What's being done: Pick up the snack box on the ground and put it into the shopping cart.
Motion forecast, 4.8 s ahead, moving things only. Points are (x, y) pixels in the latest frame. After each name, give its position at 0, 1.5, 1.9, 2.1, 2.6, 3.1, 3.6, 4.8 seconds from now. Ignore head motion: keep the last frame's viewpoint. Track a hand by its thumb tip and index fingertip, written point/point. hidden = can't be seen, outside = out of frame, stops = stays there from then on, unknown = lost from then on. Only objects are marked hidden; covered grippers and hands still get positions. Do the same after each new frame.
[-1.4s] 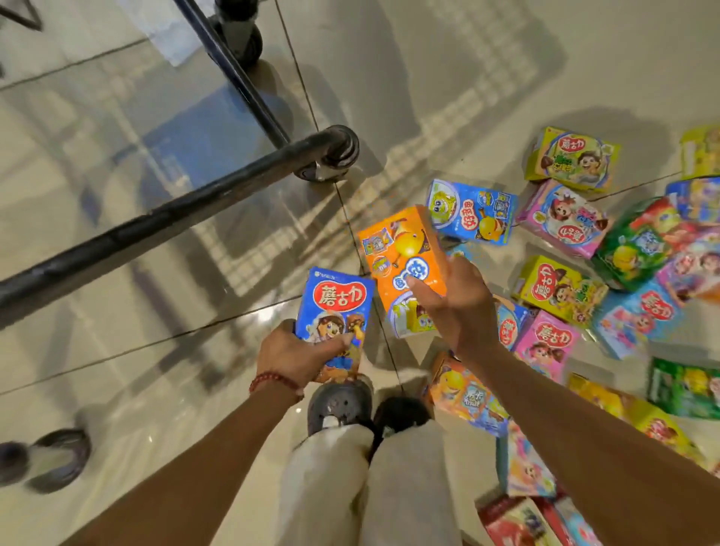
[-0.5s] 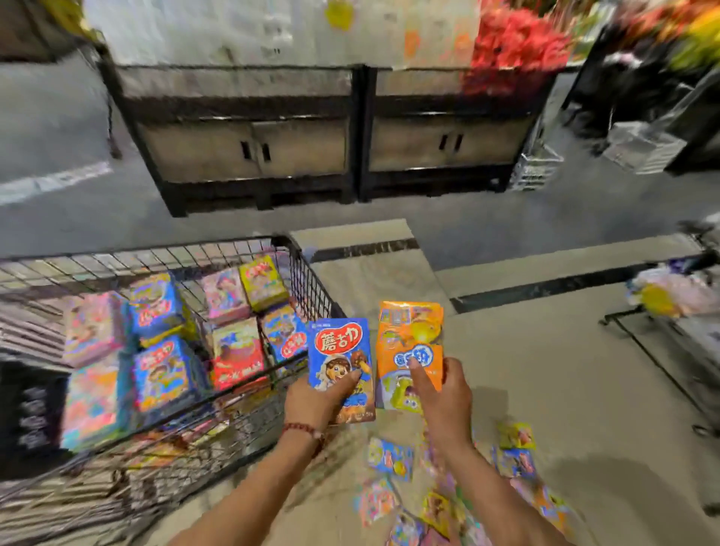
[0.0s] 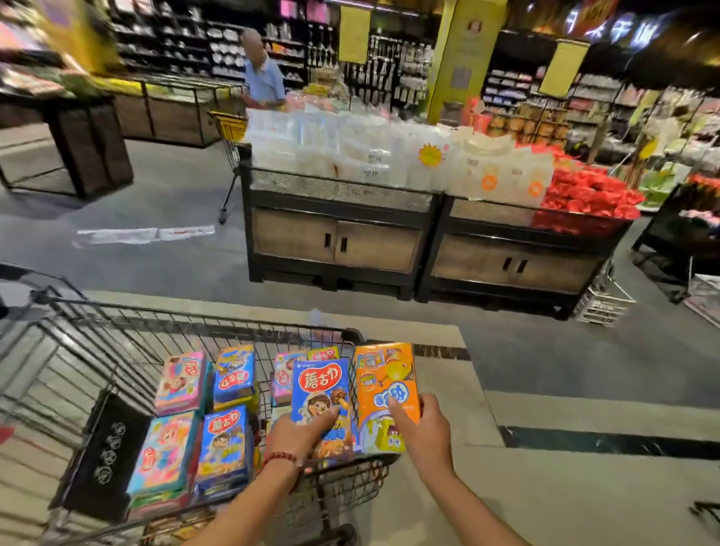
dark blue chocolate biscuit box: (322, 405) (294, 365) (292, 369) (292, 366) stops
orange fish cracker box: (386, 396) (332, 372) stops
left hand: (337, 411)/(326, 422) (308, 356)/(289, 373) (301, 361)/(278, 374) (300, 360)/(278, 362) (324, 390)/(327, 360) (377, 511)/(399, 469) outside outside
right hand: (390, 399)/(405, 407) (331, 361)/(341, 369) (331, 361)/(344, 377) (334, 361)/(350, 362) (339, 443)/(355, 416) outside outside outside

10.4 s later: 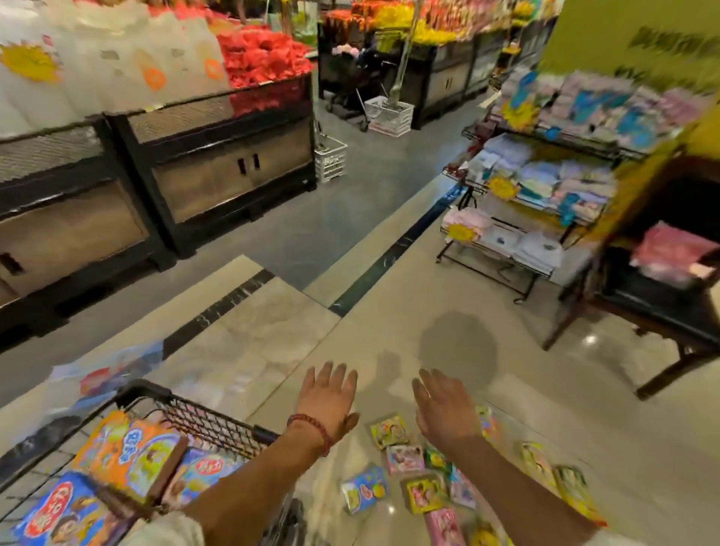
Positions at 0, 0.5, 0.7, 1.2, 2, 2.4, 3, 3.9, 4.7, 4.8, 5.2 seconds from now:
blue SpongeBob cracker box: (364, 489) (364, 489) (364, 489) (364, 489) (370, 498) (377, 469) (380, 366) (84, 453) outside outside outside
yellow-green biscuit box: (424, 493) (424, 493) (424, 493) (424, 493) (421, 491) (427, 449) (445, 358) (211, 379) outside outside outside
left hand: (358, 406)/(354, 362) (409, 447)/(390, 411) (403, 457)/(388, 428) (377, 490)/(368, 458) (373, 506)/(359, 488) (385, 472)/(364, 465) (396, 364)/(372, 365) (108, 457)/(77, 457) outside outside outside
right hand: (424, 447)/(421, 409) (470, 465)/(464, 439) (454, 457)/(454, 456) (426, 486)/(423, 465) (435, 508)/(427, 485) (429, 440)/(439, 440) (458, 346)/(454, 352) (219, 343)/(225, 344) outside outside outside

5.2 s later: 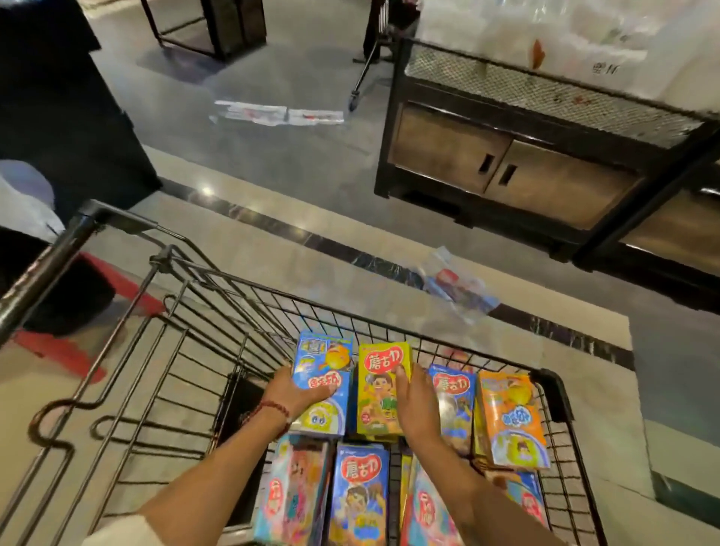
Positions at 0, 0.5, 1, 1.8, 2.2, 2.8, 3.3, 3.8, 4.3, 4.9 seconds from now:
blue SpongeBob cracker box: (322, 384) (320, 375) (313, 372) stops
left hand: (333, 390)/(327, 381) (339, 379)/(313, 379) (386, 377)/(363, 338) outside outside outside outside outside outside outside
right hand: (395, 361)/(402, 369) (395, 367)/(413, 373) (437, 439)/(459, 438) outside outside outside outside outside outside outside

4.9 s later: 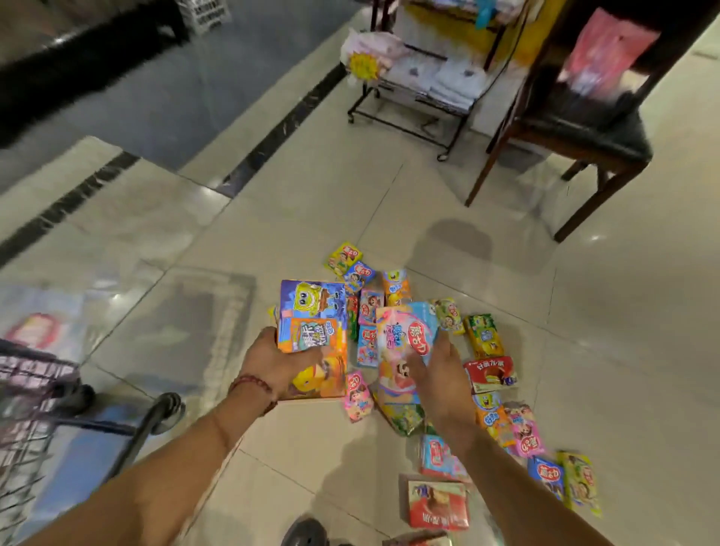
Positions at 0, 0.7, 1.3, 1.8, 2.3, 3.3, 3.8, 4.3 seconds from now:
light blue and pink biscuit box: (405, 349) (282, 49) outside hidden outside outside outside outside
left hand: (331, 352)/(303, 341) outside unknown
right hand: (409, 347)/(438, 327) outside unknown

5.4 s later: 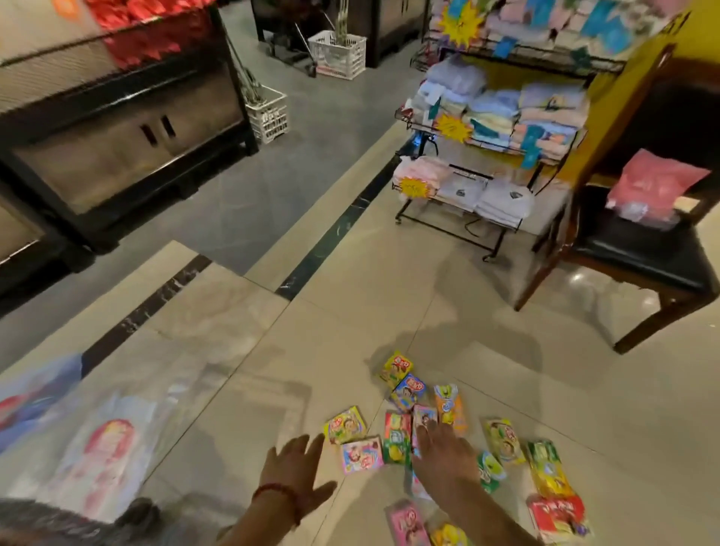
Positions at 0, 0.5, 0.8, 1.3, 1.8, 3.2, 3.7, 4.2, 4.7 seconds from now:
yellow biscuit box with blue ring: (345, 426) (345, 426) (345, 426) (349, 425) (337, 433) outside outside outside outside
pink biscuit box with blue ring: (362, 455) (362, 455) (362, 455) (357, 460) (363, 467) (213, 337) outside outside outside
left hand: (337, 478)/(322, 424) (333, 452)/(321, 423) (335, 447)/(324, 416) (340, 446)/(328, 423) (338, 445)/(324, 438) (47, 458)/(45, 471) outside outside outside
right hand: (414, 516)/(424, 471) (372, 446)/(377, 424) (366, 450)/(369, 426) (365, 479)/(370, 444) (364, 489)/(372, 468) (212, 329)/(240, 323) outside outside outside

